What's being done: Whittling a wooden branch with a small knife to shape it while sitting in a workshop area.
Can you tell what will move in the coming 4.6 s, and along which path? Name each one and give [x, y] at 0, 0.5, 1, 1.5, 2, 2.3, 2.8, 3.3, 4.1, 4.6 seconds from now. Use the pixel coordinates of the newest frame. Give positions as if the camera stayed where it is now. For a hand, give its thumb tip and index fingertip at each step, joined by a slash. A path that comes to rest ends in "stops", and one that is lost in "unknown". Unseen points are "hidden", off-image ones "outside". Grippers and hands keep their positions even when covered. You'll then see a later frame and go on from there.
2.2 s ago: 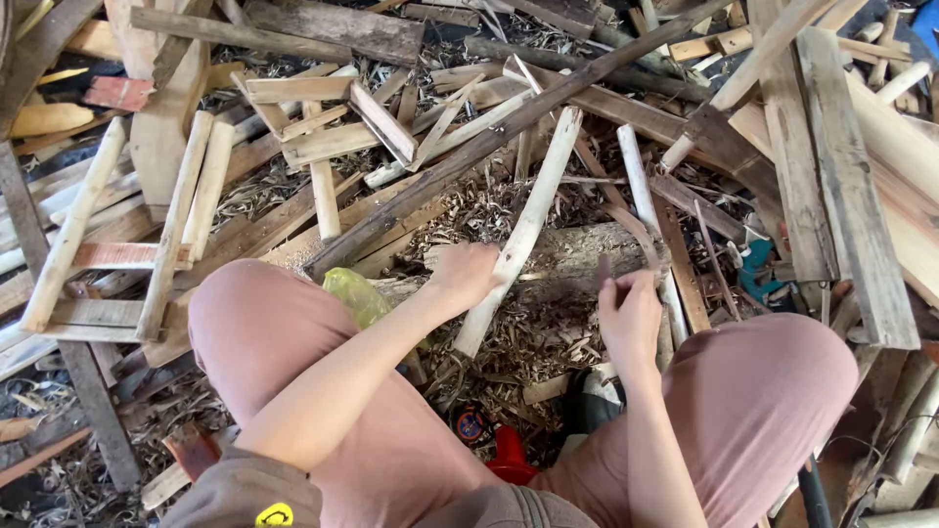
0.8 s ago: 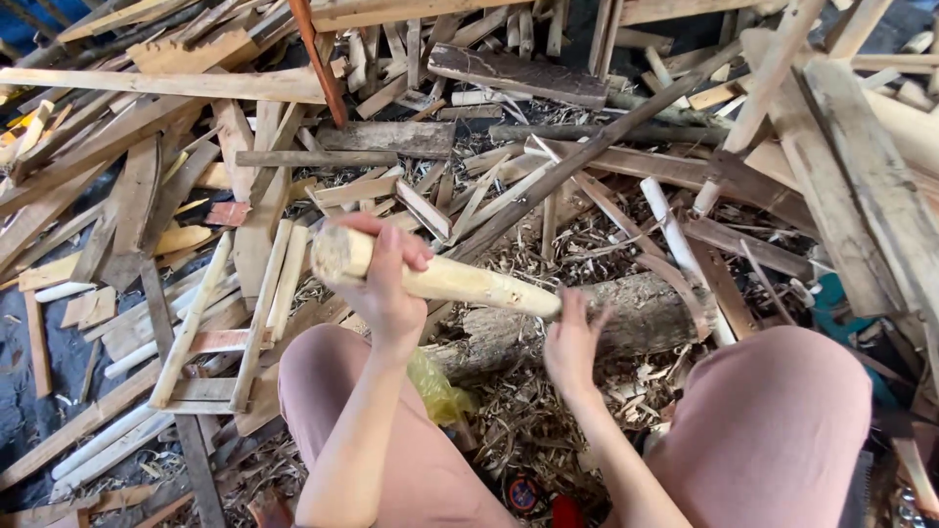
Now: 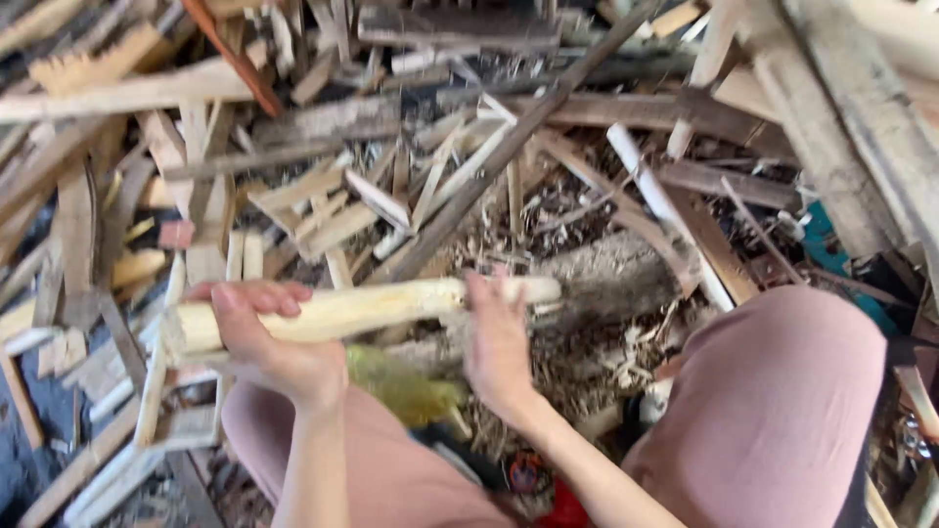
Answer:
pale peeled wooden branch: [374, 307] [375, 318] [357, 318] [320, 336] [302, 337] [297, 342] [300, 338] [309, 338] [349, 317] [336, 298]
dark brown sandpaper piece: [484, 287] [488, 287] [473, 292] [456, 297] [438, 302] [444, 298] [454, 292] [435, 298] [472, 289] [497, 297]
left hand: [214, 291]/[206, 287] [256, 323]/[244, 323] [264, 318]/[246, 315] [254, 304]/[248, 301] [221, 310]/[240, 304] [223, 313]/[234, 305] [224, 309]/[239, 302] [251, 328]/[256, 317] [245, 341]/[265, 285] [199, 319]/[251, 246]
right hand: [466, 310]/[463, 275] [501, 315]/[472, 270] [538, 327]/[539, 271] [521, 347]/[518, 289] [459, 332]/[432, 281] [505, 342]/[515, 285] [464, 336]/[452, 260] [460, 320]/[426, 280] [496, 317]/[463, 268] [537, 340]/[542, 276]

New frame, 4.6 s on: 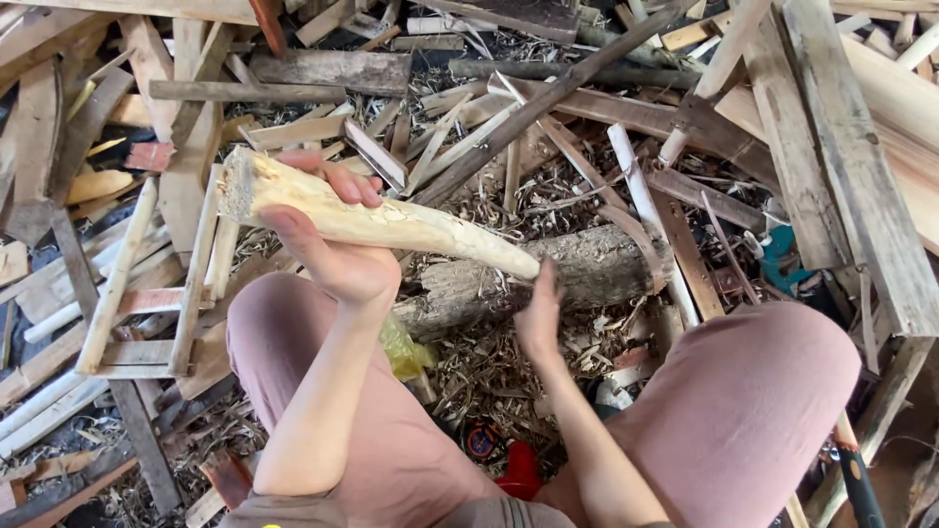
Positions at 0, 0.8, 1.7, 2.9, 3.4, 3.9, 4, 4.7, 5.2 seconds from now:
pale peeled wooden branch: [389, 224] [357, 211] [353, 223] [344, 217] [352, 224] [348, 219] [347, 216] [356, 225] [359, 235]
dark brown sandpaper piece: [510, 263] [529, 280] [528, 276] [526, 279] [535, 283] [491, 259] [504, 256] [522, 279] [544, 287]
left hand: [263, 218]/[309, 160] [192, 193]/[261, 160] [250, 184]/[277, 183] [180, 223]/[256, 173] [200, 228]/[278, 179] [301, 174]/[293, 166] [301, 170]/[295, 159] [313, 188]/[299, 170] [323, 198]/[311, 181]
right hand: [533, 314]/[546, 254] [532, 309]/[543, 250] [536, 301]/[523, 247] [533, 301]/[531, 246] [539, 308]/[543, 256] [509, 314]/[512, 240] [515, 298]/[511, 240] [537, 311]/[557, 247] [544, 310]/[569, 251]

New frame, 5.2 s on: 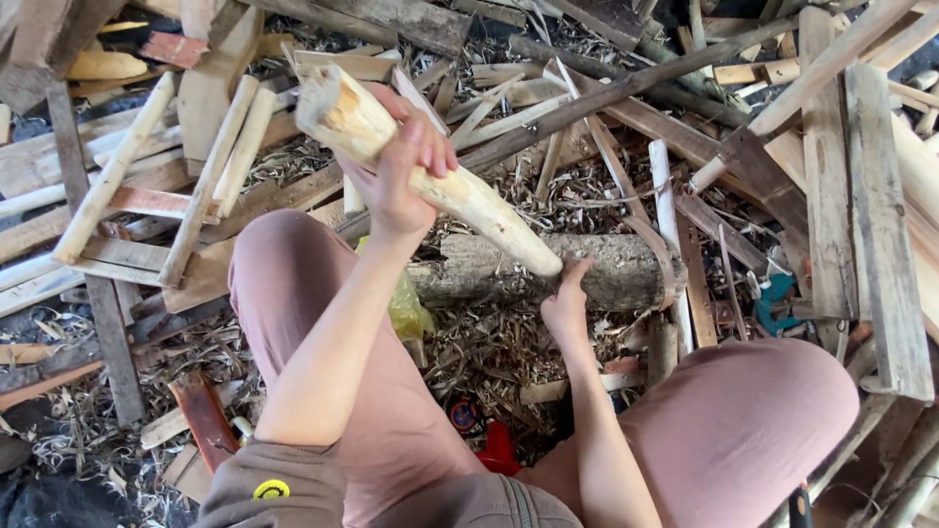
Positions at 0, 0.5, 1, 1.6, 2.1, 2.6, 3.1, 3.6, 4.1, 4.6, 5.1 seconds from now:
pale peeled wooden branch: [440, 182] [440, 176] [446, 185] [439, 168] [442, 169] [449, 178] [446, 176] [451, 176] [438, 172] [422, 152] [418, 156]
dark brown sandpaper piece: [560, 280] [549, 271] [565, 283] [532, 245] [533, 239] [555, 254] [549, 249] [558, 244] [545, 247] [553, 247] [566, 253]
left hand: [416, 134]/[407, 113] [434, 136]/[428, 121] [429, 137]/[426, 117] [425, 125]/[417, 108] [428, 113]/[423, 105] [440, 123]/[412, 112] [451, 126]/[420, 112] [460, 126]/[434, 112] [439, 116]/[415, 103] [397, 90]/[386, 82] [376, 89]/[365, 79]
right hand: [555, 302]/[593, 250] [556, 312]/[594, 247] [555, 311]/[601, 260] [534, 295]/[546, 228] [521, 302]/[550, 234] [539, 298]/[584, 237] [529, 304]/[575, 245] [540, 287]/[589, 233] [526, 307]/[571, 241] [548, 261]/[555, 224] [556, 264]/[559, 233]

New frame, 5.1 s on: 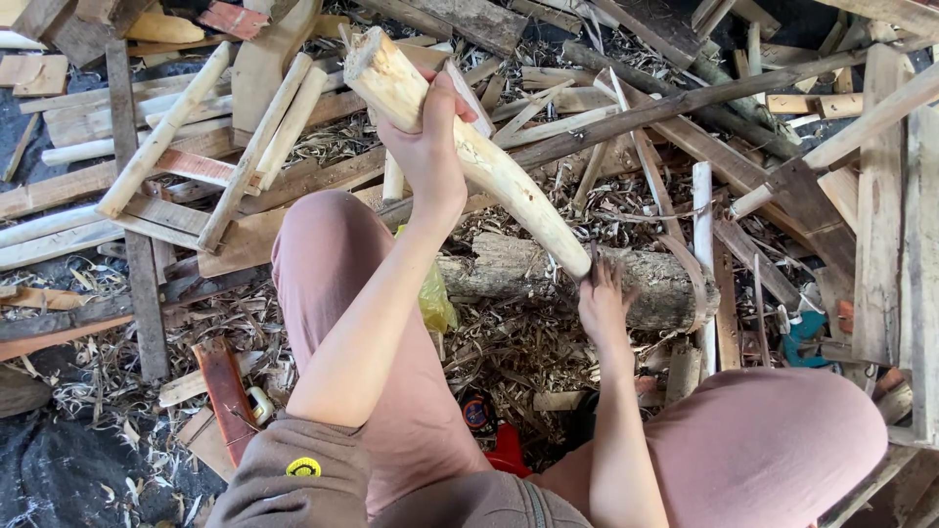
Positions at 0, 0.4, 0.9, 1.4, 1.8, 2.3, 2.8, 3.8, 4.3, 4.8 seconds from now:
pale peeled wooden branch: [475, 155] [475, 152] [481, 171] [471, 155] [474, 164] [472, 172] [468, 170] [479, 169] [466, 174] [487, 178]
dark brown sandpaper piece: [599, 268] [595, 275] [579, 270] [557, 243] [559, 254] [571, 271] [580, 285] [551, 245] [580, 282] [548, 233]
left hand: [445, 86]/[434, 75] [448, 84]/[435, 75] [466, 109]/[452, 101] [416, 74]/[419, 78] [413, 74]/[423, 88] [404, 83]/[416, 93] [406, 85]/[423, 90] [426, 86]/[438, 87] [402, 85]/[419, 103] [429, 98]/[440, 111]
right hand: [588, 278]/[593, 247] [586, 282]/[588, 269] [570, 290]/[587, 248] [541, 293]/[568, 239] [548, 299]/[576, 242] [565, 302]/[594, 263] [573, 305]/[598, 268] [546, 280]/[568, 228] [571, 307]/[595, 248] [549, 287]/[557, 201]

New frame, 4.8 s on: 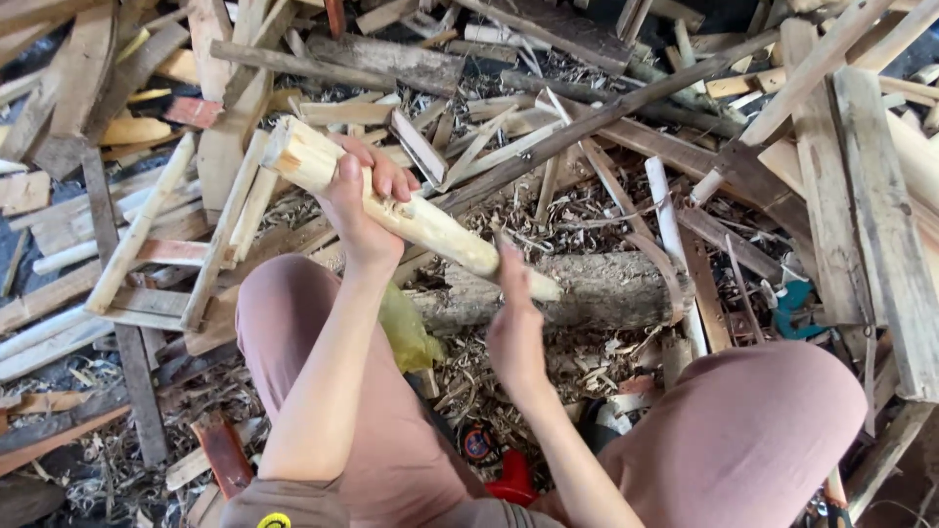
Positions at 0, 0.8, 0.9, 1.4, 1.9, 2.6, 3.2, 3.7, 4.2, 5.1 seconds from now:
pale peeled wooden branch: [417, 219] [412, 213] [415, 212] [400, 198] [410, 206] [428, 218] [427, 219] [442, 219] [441, 222] [463, 238]
dark brown sandpaper piece: [500, 255] [512, 261] [513, 266] [531, 276] [547, 284] [517, 256] [560, 281] [549, 276] [555, 281] [539, 279]
left hand: [343, 159]/[363, 166] [350, 142]/[349, 149] [359, 152]/[361, 156] [353, 117]/[344, 135] [386, 154]/[388, 160] [407, 169]/[416, 184] [405, 165]/[419, 183] [455, 188]/[465, 207] [428, 197]/[415, 148] [480, 216]/[476, 207]
right hand: [512, 306]/[501, 224] [515, 308]/[515, 235] [521, 303]/[519, 236] [548, 328]/[554, 258] [546, 319]/[554, 259] [522, 295]/[518, 234] [557, 300]/[555, 260] [549, 290]/[552, 241] [552, 313]/[559, 263] [536, 318]/[541, 253]

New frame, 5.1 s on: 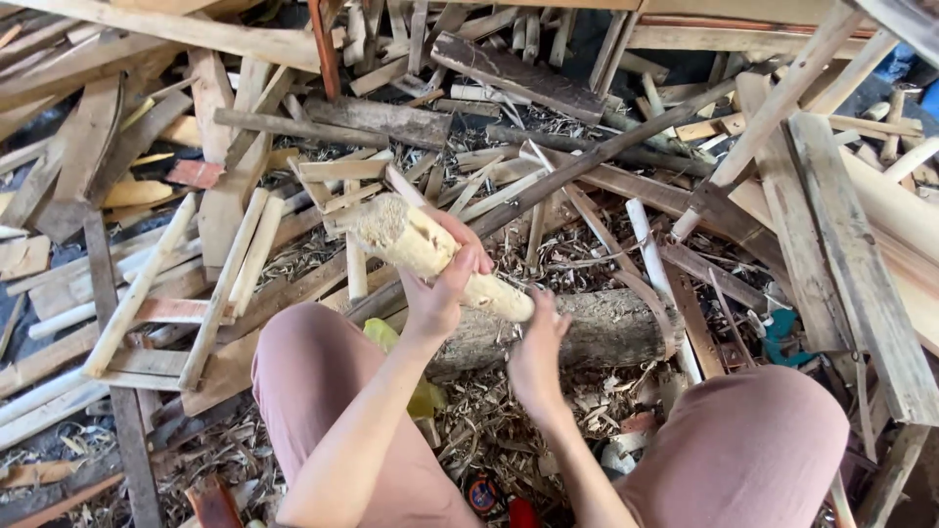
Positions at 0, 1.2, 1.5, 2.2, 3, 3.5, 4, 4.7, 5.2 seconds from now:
pale peeled wooden branch: [459, 273] [443, 269] [437, 262] [463, 272] [424, 264] [441, 271] [451, 293] [415, 258] [437, 271]
dark brown sandpaper piece: [531, 307] [541, 315] [537, 313] [524, 306] [522, 297] [521, 298] [521, 303] [515, 306] [477, 287]
left hand: [474, 252]/[470, 243] [452, 227]/[452, 220] [421, 209]/[425, 212] [486, 217]/[475, 207] [418, 200]/[414, 205] [439, 213]/[426, 203] [470, 261]/[445, 213] [342, 167]/[329, 155] [379, 211]/[365, 192]
right hand: [531, 345]/[532, 281] [539, 349]/[543, 301] [512, 280]/[528, 266] [530, 323]/[517, 256] [530, 337]/[527, 271] [533, 332]/[523, 272] [540, 328]/[522, 281] [511, 338]/[502, 282] [485, 322]/[476, 246]

